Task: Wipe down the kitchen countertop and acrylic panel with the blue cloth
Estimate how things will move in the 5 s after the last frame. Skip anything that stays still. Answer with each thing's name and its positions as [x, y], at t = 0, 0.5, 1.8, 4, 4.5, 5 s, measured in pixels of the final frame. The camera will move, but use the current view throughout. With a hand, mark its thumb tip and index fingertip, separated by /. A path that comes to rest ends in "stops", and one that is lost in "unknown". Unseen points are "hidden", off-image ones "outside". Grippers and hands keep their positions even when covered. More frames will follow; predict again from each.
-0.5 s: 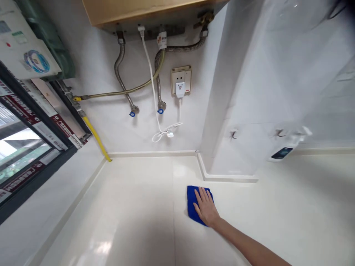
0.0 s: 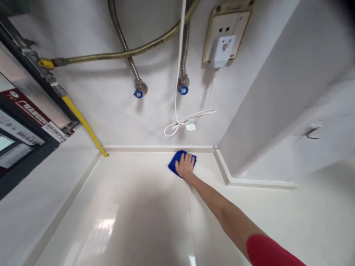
blue cloth: [181, 163] [141, 223] [107, 215] [168, 171] [126, 169] [73, 244]
right hand: [175, 162]/[182, 154] [133, 236]/[134, 209] [99, 225]/[99, 206] [162, 171]/[166, 162] [119, 171]/[125, 161] outside/[60, 238]

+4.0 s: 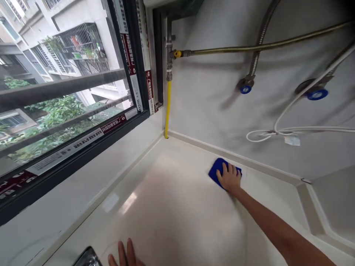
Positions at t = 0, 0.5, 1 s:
blue cloth: [224, 174] [180, 154] [139, 185]
right hand: [219, 171]/[224, 164] [174, 152]/[181, 146] [130, 191]/[132, 176]

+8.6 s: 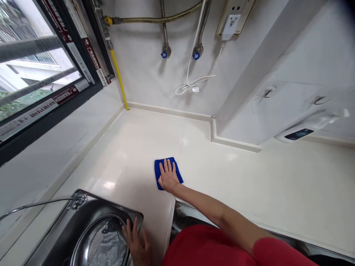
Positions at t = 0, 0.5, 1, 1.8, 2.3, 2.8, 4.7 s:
blue cloth: [168, 174] [180, 184] [147, 199] [110, 189] [149, 188] [224, 173] [142, 144]
left hand: [141, 232]/[135, 220] [147, 227]/[136, 217] [147, 225]/[136, 216] [148, 231]/[138, 218] [148, 228]/[144, 214] [136, 208]/[128, 200] [125, 185]/[114, 183]
right hand: [160, 179]/[160, 165] [175, 191]/[167, 176] [143, 212]/[132, 197] [104, 200]/[95, 190] [148, 196]/[134, 189] [217, 174]/[215, 163] [135, 148]/[133, 138]

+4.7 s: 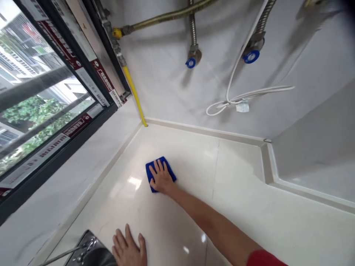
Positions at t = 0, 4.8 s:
blue cloth: [160, 174] outside
right hand: [152, 181]/[151, 166] outside

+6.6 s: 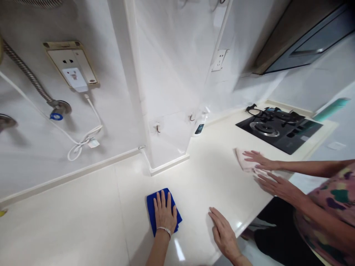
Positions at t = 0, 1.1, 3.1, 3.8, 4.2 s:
blue cloth: [163, 212] [148, 216] [136, 167] [137, 180] [165, 200]
left hand: [174, 207]/[169, 193] [152, 204]/[153, 199] [142, 161]/[140, 156] [144, 177]/[140, 170] [177, 201]/[173, 189]

